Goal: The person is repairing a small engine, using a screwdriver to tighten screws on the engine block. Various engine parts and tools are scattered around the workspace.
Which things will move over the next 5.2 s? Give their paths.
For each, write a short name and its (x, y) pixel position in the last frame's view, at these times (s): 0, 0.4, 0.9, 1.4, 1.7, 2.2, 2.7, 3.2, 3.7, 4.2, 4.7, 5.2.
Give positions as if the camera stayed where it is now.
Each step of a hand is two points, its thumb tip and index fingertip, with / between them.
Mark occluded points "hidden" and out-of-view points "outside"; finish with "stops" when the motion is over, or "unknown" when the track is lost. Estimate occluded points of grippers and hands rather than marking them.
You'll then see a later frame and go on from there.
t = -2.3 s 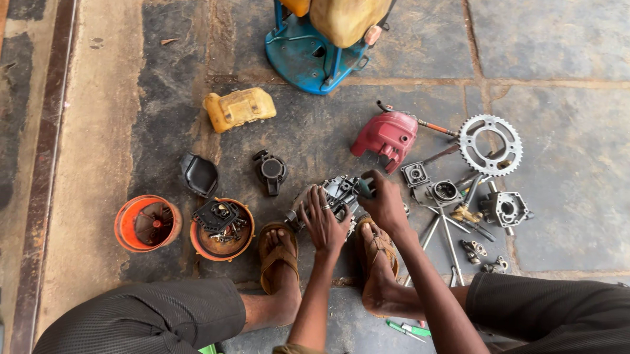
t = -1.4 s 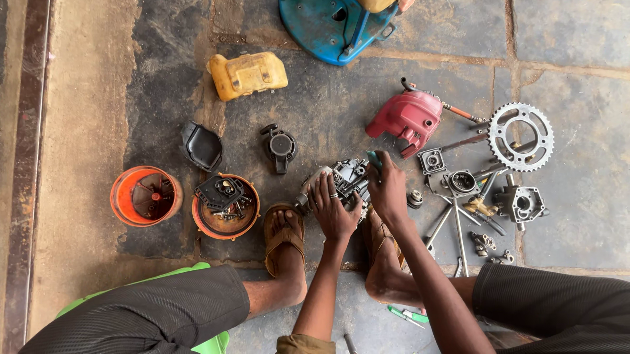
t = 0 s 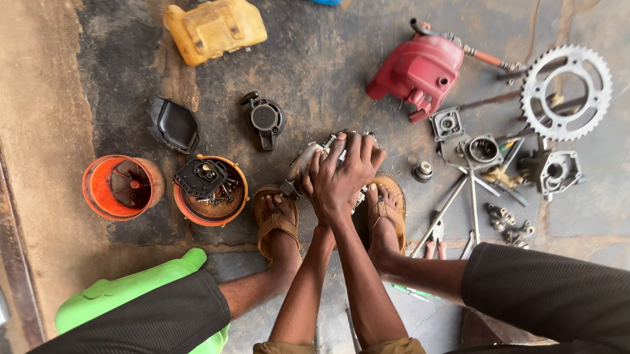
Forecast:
teal T-handle screwdriver: hidden hidden (344, 131) (350, 147) (353, 157) (350, 165) (354, 153) (355, 144) stops
small metal engine block: (327, 167) (330, 159) (329, 168) (337, 190) (336, 190) (334, 190) (335, 187) (334, 185) (343, 180) stops
left hand: (351, 175)/(328, 154) (357, 171)/(320, 147) (353, 164)/(324, 141) (341, 163)/(339, 170) (346, 169)/(347, 160) (347, 170)/(346, 163) (351, 168)/(347, 161) (349, 166)/(350, 162) (351, 157)/(349, 154) (346, 158)/(345, 156) (350, 157)/(348, 149) (347, 153)/(349, 146)
right hand: (341, 138)/(343, 141) (336, 135)/(353, 152) (335, 133)/(353, 136) (349, 173)/(353, 165) (355, 169)/(371, 139) (355, 146)/(362, 134) (354, 144)/(357, 139) (354, 159)/(334, 155) (352, 163)/(352, 159) (349, 156)/(345, 151) (355, 147)/(351, 140) (351, 150)/(359, 140)

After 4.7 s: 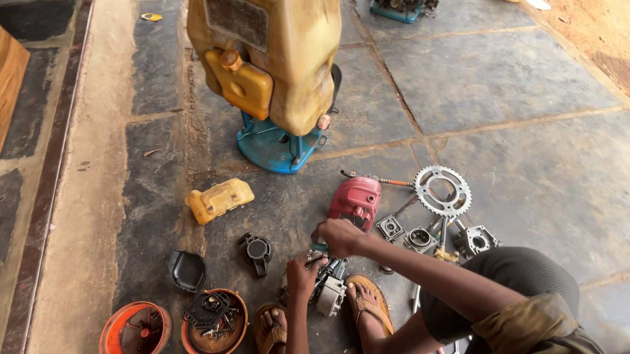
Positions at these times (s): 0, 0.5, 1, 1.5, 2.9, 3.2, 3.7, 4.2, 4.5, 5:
right hand: (320, 250)/(317, 246) (318, 252)/(322, 244) (322, 250)/(328, 243) (315, 243)/(341, 244) (326, 244)/(324, 236) (322, 227)/(332, 228) (323, 246)/(321, 252) (312, 240)/(341, 240) (320, 241)/(321, 245) (320, 241)/(319, 244)

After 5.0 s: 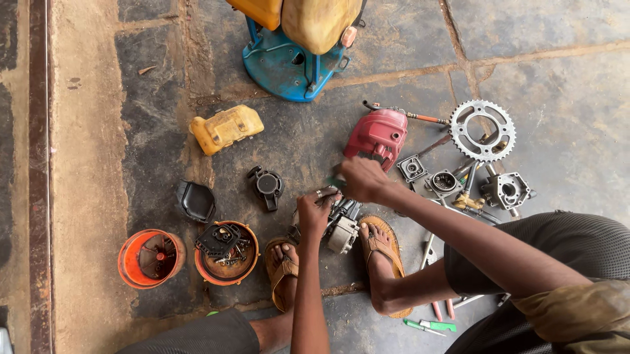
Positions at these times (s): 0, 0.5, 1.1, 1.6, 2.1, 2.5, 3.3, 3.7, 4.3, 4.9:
teal T-handle screwdriver: (337, 184) (339, 184) (337, 186) (336, 189) hidden hidden (330, 186) (336, 196) (328, 189) (333, 189)
right hand: (338, 183)/(336, 186) (338, 190)/(341, 186) (342, 190)/(336, 191) (330, 181)/(358, 184) (336, 185)/(347, 179) (338, 186)/(337, 190) (326, 185)/(361, 190) (333, 188)/(354, 190) (332, 173)/(329, 161) (339, 186)/(335, 183)

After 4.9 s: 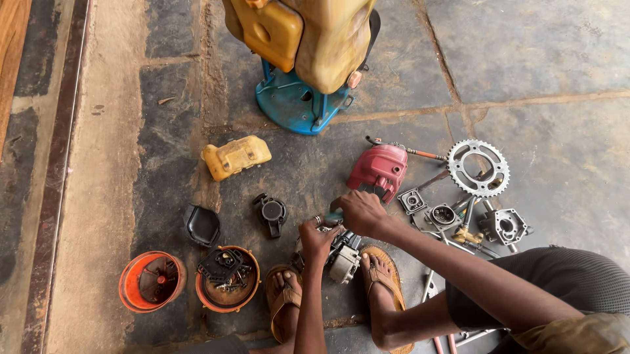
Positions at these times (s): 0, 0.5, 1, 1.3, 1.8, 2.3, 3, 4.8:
teal T-handle screwdriver: (334, 216) (336, 225) (333, 217) (336, 221) (330, 214) (336, 197) (406, 248) hidden
small metal engine block: (336, 252) (337, 252) (335, 251) (335, 250) (339, 246) (336, 243) (334, 246) (354, 224)
left hand: (341, 227)/(335, 224) (339, 232)/(339, 227) (344, 227)/(336, 218) (339, 229)/(339, 222) (338, 235)/(331, 228) (333, 233)/(329, 232) (326, 229)/(329, 223) (334, 223)/(337, 218)
right hand: (339, 214)/(335, 211) (342, 216)/(334, 218) (333, 225)/(329, 208) (339, 227)/(322, 213) (335, 219)/(338, 212) (343, 206)/(344, 200) (428, 271)/(419, 244) unknown

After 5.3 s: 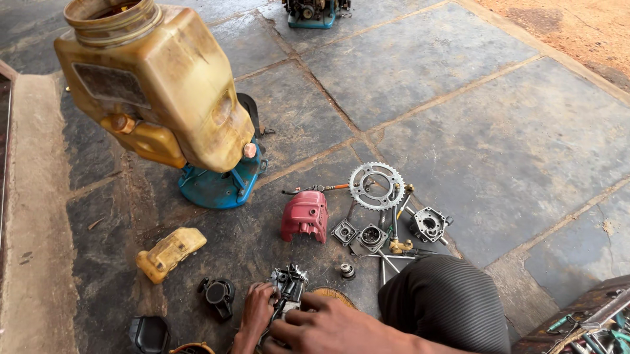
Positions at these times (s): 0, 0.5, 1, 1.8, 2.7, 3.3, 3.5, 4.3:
teal T-handle screwdriver: hidden (295, 345) (314, 325) (317, 327) (309, 322) (325, 320) (332, 309) (351, 276)
small metal engine block: (286, 292) (284, 303) (278, 304) (284, 304) (287, 306) (254, 316) stops
left hand: (270, 301)/(277, 297) (265, 305)/(275, 297) (270, 304)/(275, 298) (268, 300)/(272, 299) (274, 305)/(281, 302) (220, 313)/(222, 305) outside/(196, 352) (188, 334)/(184, 346)
right hand: outside/(282, 341) outside/(300, 322) (355, 350)/(320, 311) (360, 346)/(320, 310) (310, 339)/(321, 316) (358, 336)/(327, 296) (352, 317)/(331, 295) (362, 290)/(336, 267)

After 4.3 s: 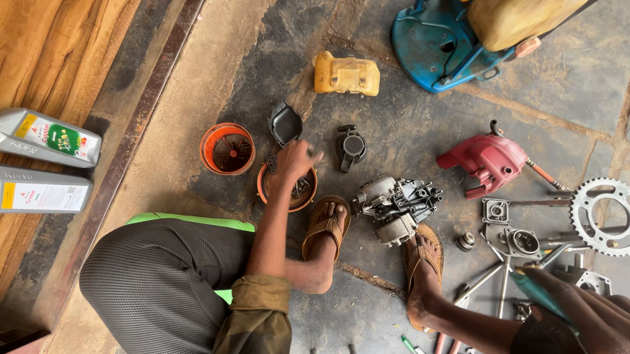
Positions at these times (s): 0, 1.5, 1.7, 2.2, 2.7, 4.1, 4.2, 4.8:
teal T-handle screwdriver: (534, 291) (466, 216) (462, 217) (457, 209) (435, 215) (452, 215) (455, 213) (458, 202)
left hand: (318, 156)/(308, 160) (388, 198)/(375, 192) (390, 200)/(377, 194) (390, 195)/(378, 191) (387, 193)/(378, 190) (390, 194)/(383, 193) (390, 195)/(382, 194) (395, 196)/(382, 196)
right hand: (530, 310)/(526, 268) (469, 209)/(471, 206) (465, 206)/(466, 205) (461, 197)/(464, 195) (451, 214)/(456, 197) (450, 215)/(472, 220) (451, 217)/(464, 214) (469, 219)/(464, 197)

